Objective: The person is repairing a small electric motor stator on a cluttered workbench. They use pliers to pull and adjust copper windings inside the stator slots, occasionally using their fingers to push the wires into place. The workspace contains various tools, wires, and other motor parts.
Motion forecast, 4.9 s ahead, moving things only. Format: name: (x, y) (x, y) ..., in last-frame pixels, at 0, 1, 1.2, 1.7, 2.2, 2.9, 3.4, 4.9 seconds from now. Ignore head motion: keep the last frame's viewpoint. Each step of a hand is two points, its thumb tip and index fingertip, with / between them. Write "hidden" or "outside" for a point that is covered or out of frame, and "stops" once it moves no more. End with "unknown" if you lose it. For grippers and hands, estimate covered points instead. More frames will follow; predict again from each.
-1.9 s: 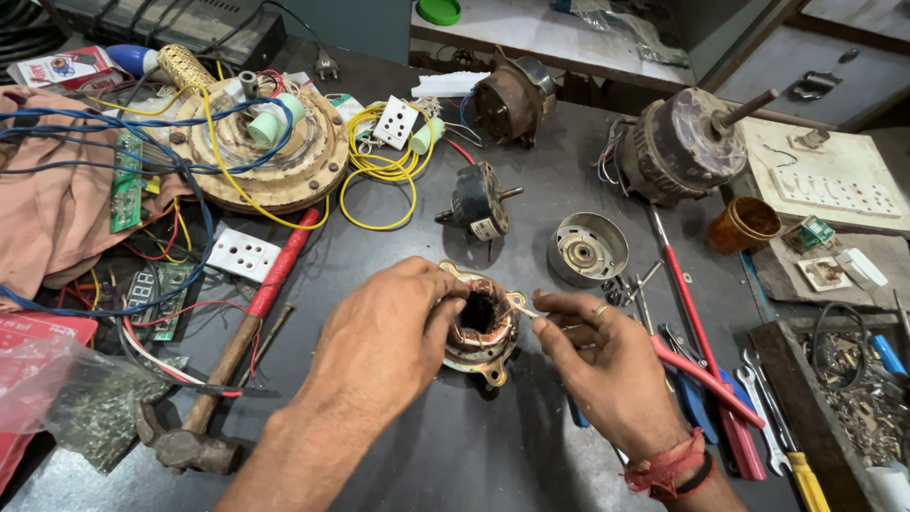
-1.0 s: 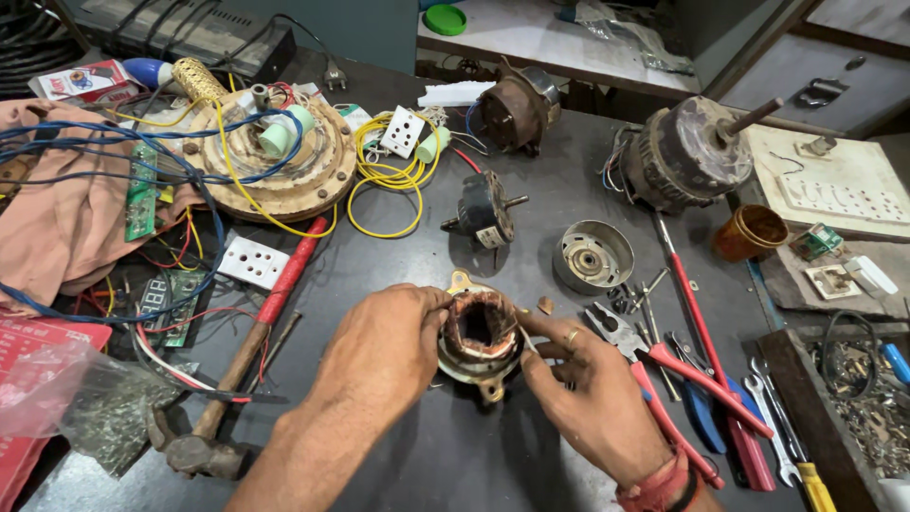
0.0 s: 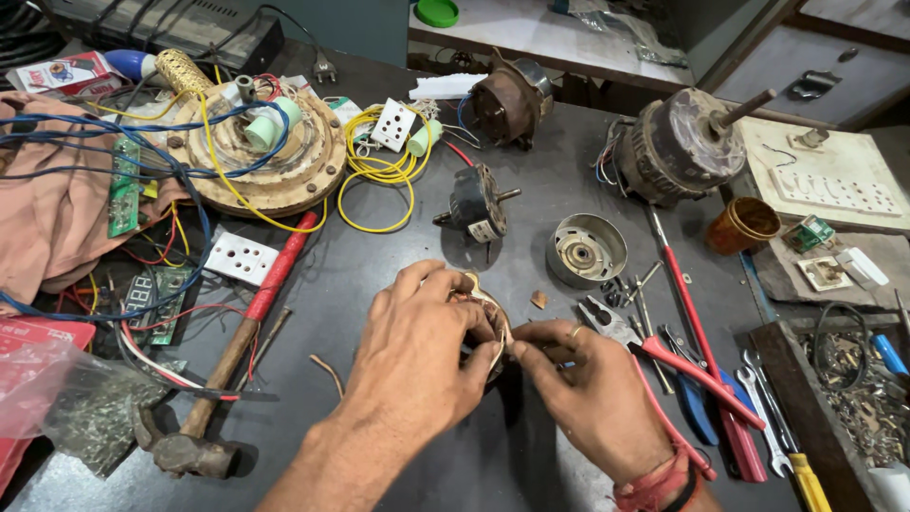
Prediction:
left hand: (488, 355)/(494, 328) (490, 337)/(484, 317) (489, 337)/(482, 317) (487, 340)/(482, 318) (482, 328)/(477, 308) (492, 371)/(476, 352) (485, 323)/(481, 306) (459, 310)/(464, 265)
right hand: (519, 353)/(513, 341) (514, 352)/(503, 358) (513, 350)/(503, 360) (522, 349)/(513, 365) (503, 376)/(503, 367) (506, 383)/(504, 369) (516, 369)/(515, 361) (497, 381)/(491, 354)

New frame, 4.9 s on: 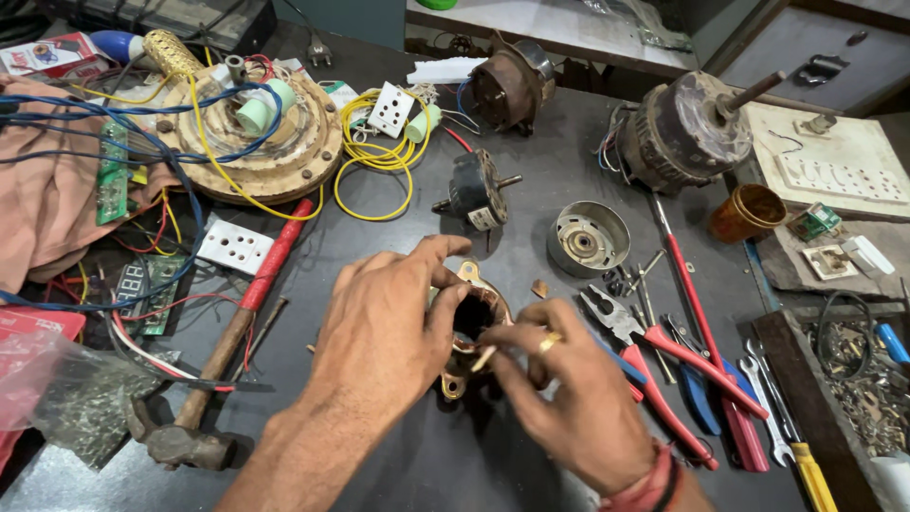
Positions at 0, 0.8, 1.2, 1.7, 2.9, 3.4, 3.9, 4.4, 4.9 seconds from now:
left hand: (457, 292)/(462, 246) (470, 354)/(477, 333) (462, 361)/(463, 315) (472, 365)/(475, 335) (471, 363)/(475, 332) (429, 354)/(437, 286) (428, 356)/(429, 304) (431, 350)/(428, 303) (436, 338)/(433, 312)
right hand: (495, 364)/(490, 338) (525, 360)/(519, 337) (520, 357)/(506, 335) (512, 358)/(501, 335) (521, 346)/(510, 327) (514, 351)/(506, 320) (496, 362)/(498, 325) (490, 369)/(493, 321) (487, 370)/(487, 322)

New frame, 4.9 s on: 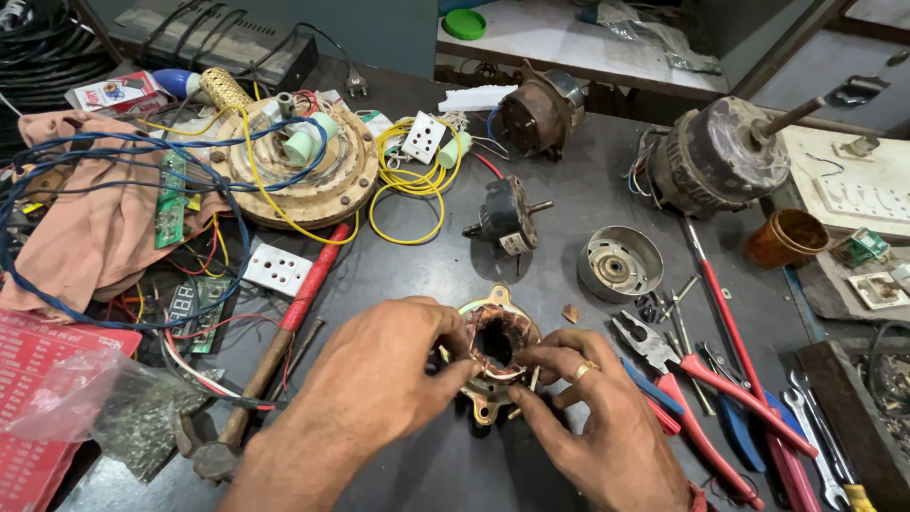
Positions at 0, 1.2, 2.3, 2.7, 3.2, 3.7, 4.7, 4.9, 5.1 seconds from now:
left hand: (466, 368)/(462, 342) (460, 352)/(454, 330) (477, 371)/(466, 338) (456, 351)/(458, 334) (485, 330)/(480, 301) (464, 314)/(460, 294) (465, 378)/(455, 357) (462, 380)/(447, 367) (458, 370)/(441, 335)
right hand: (516, 401)/(515, 352) (513, 397)/(513, 347) (510, 398)/(519, 345) (513, 396)/(518, 343) (518, 382)/(515, 348) (501, 402)/(500, 356) (555, 380)/(538, 332) (546, 393)/(533, 359) (516, 397)/(510, 356)

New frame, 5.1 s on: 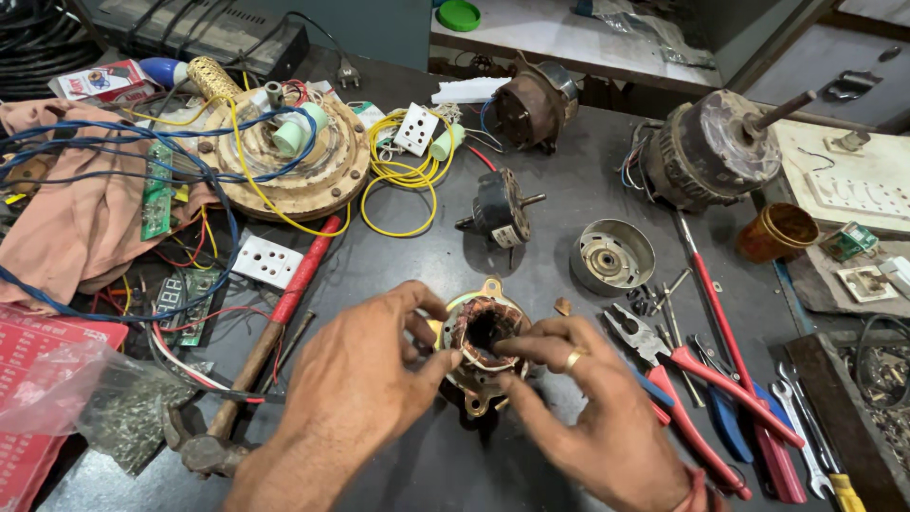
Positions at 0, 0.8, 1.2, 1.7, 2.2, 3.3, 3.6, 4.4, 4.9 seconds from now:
left hand: (449, 363)/(433, 328) (454, 365)/(443, 342) (465, 361)/(444, 342) (464, 362)/(444, 345) (476, 356)/(444, 346) (439, 337)/(429, 314) (442, 345)/(440, 321) (449, 354)/(430, 344) (453, 373)/(439, 349)
right hand: (507, 390)/(502, 349) (500, 355)/(506, 340) (499, 357)/(501, 341) (497, 358)/(496, 337) (495, 382)/(486, 344) (495, 353)/(501, 353) (505, 335)/(519, 330) (504, 352)/(494, 323) (505, 352)/(493, 323)

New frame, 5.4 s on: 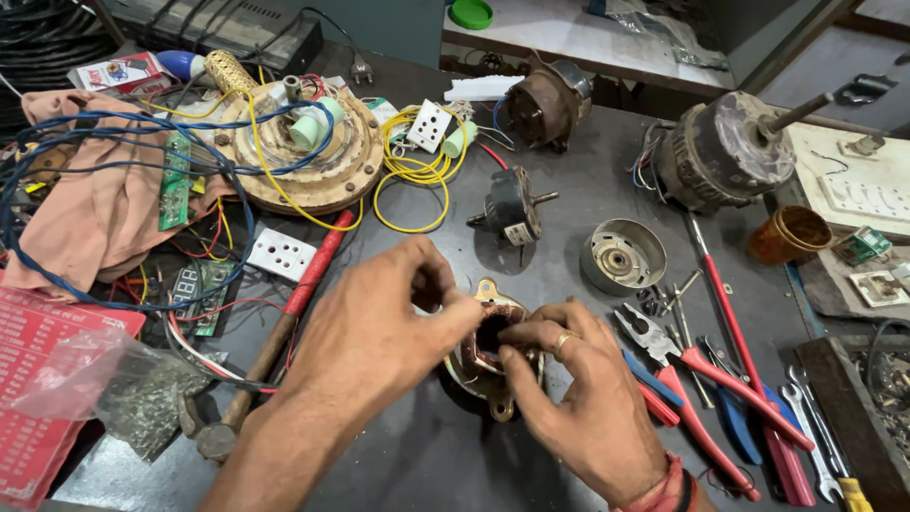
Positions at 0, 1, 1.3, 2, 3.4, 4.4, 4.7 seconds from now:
left hand: (476, 304)/(432, 295) (432, 348)/(427, 319) (447, 343)/(446, 324) (463, 359)/(458, 337) (462, 346)/(460, 323) (448, 332)/(463, 314) (444, 328)/(449, 304)
right hand: (509, 360)/(509, 336) (501, 376)/(499, 356) (507, 378)/(504, 355) (503, 391)/(508, 365) (503, 391)/(511, 370) (489, 343)/(492, 331) (487, 343)/(496, 334)

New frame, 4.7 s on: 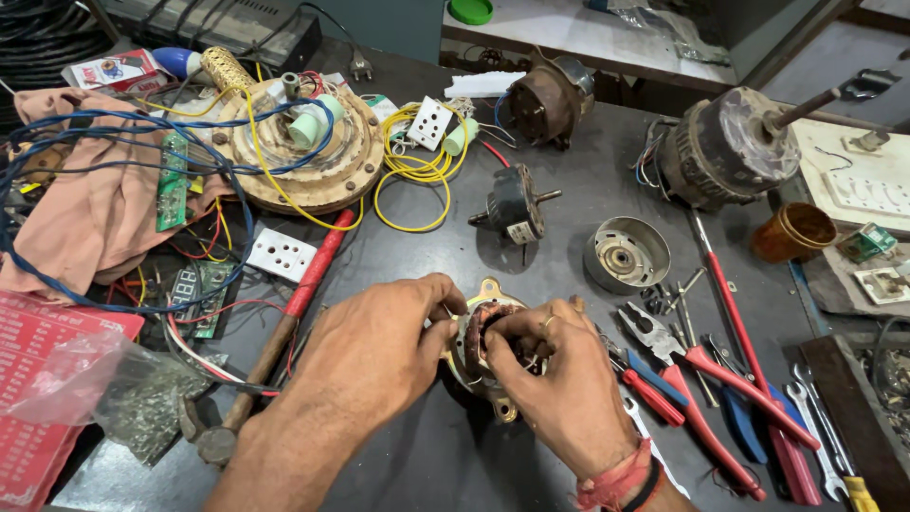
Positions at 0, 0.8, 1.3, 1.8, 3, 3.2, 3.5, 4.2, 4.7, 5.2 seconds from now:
left hand: (449, 328)/(454, 304) (448, 338)/(448, 309) (443, 337)/(445, 310) (453, 345)/(446, 313) (490, 389)/(494, 361) (489, 385)/(495, 360) stops
right hand: (492, 342)/(501, 334) (515, 390)/(510, 360) (517, 389)/(509, 359) (508, 390)/(507, 362) (535, 382)/(539, 353) (537, 377)/(540, 358) (539, 375)/(541, 362) (550, 376)/(546, 353) (540, 378)/(542, 352) (539, 383)/(535, 353)

